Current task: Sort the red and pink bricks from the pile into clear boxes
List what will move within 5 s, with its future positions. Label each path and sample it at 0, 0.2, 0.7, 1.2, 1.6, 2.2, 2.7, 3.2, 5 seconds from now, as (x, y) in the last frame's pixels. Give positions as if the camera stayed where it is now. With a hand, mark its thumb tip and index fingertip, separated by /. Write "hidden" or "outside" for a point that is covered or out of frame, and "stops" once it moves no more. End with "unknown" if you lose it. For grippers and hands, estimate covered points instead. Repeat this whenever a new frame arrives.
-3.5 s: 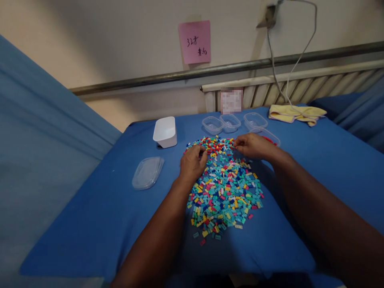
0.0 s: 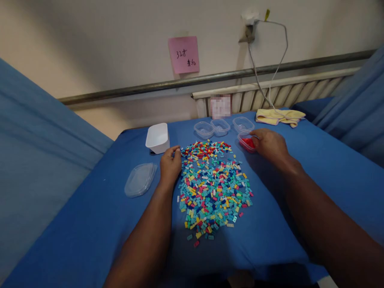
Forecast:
pile of multicolored bricks: (212, 187) (212, 187) (209, 191) (207, 191) (206, 193) (212, 184) (211, 186) (212, 182) (216, 185)
left hand: (179, 150)/(180, 147) (179, 149)/(181, 147) (191, 156)/(188, 149) (176, 147)/(180, 145) (174, 146)/(181, 145) (208, 167)/(200, 155) (204, 200)/(195, 180) (225, 217)/(212, 187) (214, 173)/(214, 174)
right hand: (255, 137)/(250, 135) (241, 140)/(237, 137) (201, 168)/(206, 152) (180, 165)/(187, 150) (180, 173)/(185, 157) (222, 180)/(221, 162) (222, 198)/(219, 173) (225, 224)/(219, 192) (235, 160)/(233, 168)

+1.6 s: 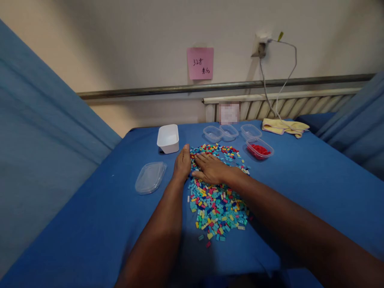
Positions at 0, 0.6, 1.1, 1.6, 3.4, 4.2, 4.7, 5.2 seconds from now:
pile of multicolored bricks: (218, 192) (223, 184) (223, 185) (224, 182) (225, 187) stops
left hand: (186, 146)/(190, 145) (218, 169)/(209, 156) (215, 200)/(205, 180) (236, 218)/(221, 187) (225, 174)/(224, 176) (204, 166)/(206, 167) (208, 172)/(211, 176) (209, 168)/(207, 170)
right hand: (191, 172)/(194, 158) (233, 181)/(230, 165) (234, 198)/(229, 175) (236, 224)/(229, 193) (246, 163)/(243, 171) stops

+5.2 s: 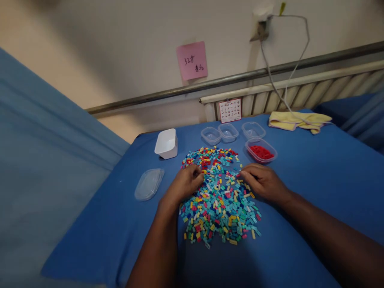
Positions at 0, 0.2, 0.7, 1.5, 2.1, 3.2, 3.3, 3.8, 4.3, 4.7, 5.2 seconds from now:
left hand: (203, 176)/(202, 178) (215, 166)/(214, 168) (259, 143)/(258, 141) (202, 164)/(208, 163) (207, 164)/(209, 165) (211, 165)/(212, 164) (214, 161)/(214, 159) (250, 141)/(251, 138) (200, 156)/(202, 156) (202, 170)/(211, 166) (196, 170)/(202, 166)

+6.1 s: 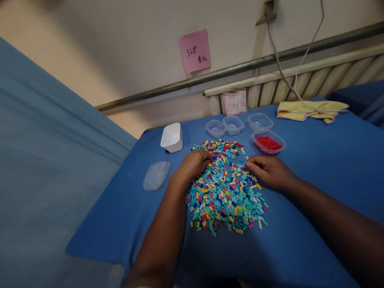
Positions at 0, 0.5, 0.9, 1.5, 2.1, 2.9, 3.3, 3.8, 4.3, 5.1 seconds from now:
small red brick: hidden hidden hidden hidden hidden (234, 141) (266, 126) hidden hidden hidden
left hand: (208, 161)/(213, 160) (211, 162)/(216, 161) (211, 162)/(215, 163) (211, 161)/(212, 164) (213, 163)/(217, 163) (234, 143)/(233, 141) (265, 128)/(266, 125) (189, 149)/(190, 149) (190, 164)/(193, 165) (212, 177)/(211, 165)

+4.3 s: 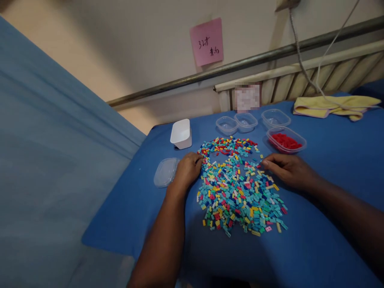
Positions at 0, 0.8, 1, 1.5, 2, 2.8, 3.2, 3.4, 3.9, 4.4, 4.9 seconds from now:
small red brick: hidden hidden hidden hidden hidden hidden hidden hidden (215, 142) (272, 130) hidden
left hand: (200, 160)/(203, 161) (225, 174)/(221, 161) (229, 179)/(223, 162) (202, 155)/(201, 157) (199, 158)/(200, 159) (203, 152)/(206, 153) (202, 152)/(204, 153) (201, 153)/(202, 154) (215, 145)/(216, 146) (270, 132)/(274, 131) (220, 130)/(222, 128)

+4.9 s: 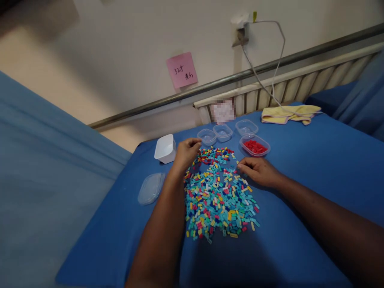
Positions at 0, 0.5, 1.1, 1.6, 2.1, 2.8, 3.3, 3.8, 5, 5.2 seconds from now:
left hand: (200, 144)/(202, 142) (189, 167)/(194, 166) (189, 168)/(192, 166) (188, 164)/(190, 166) (198, 163)/(199, 163) (209, 160)/(210, 161) (243, 141)/(247, 135) (203, 161)/(207, 160) (207, 164)/(213, 163) (206, 167)/(208, 169)

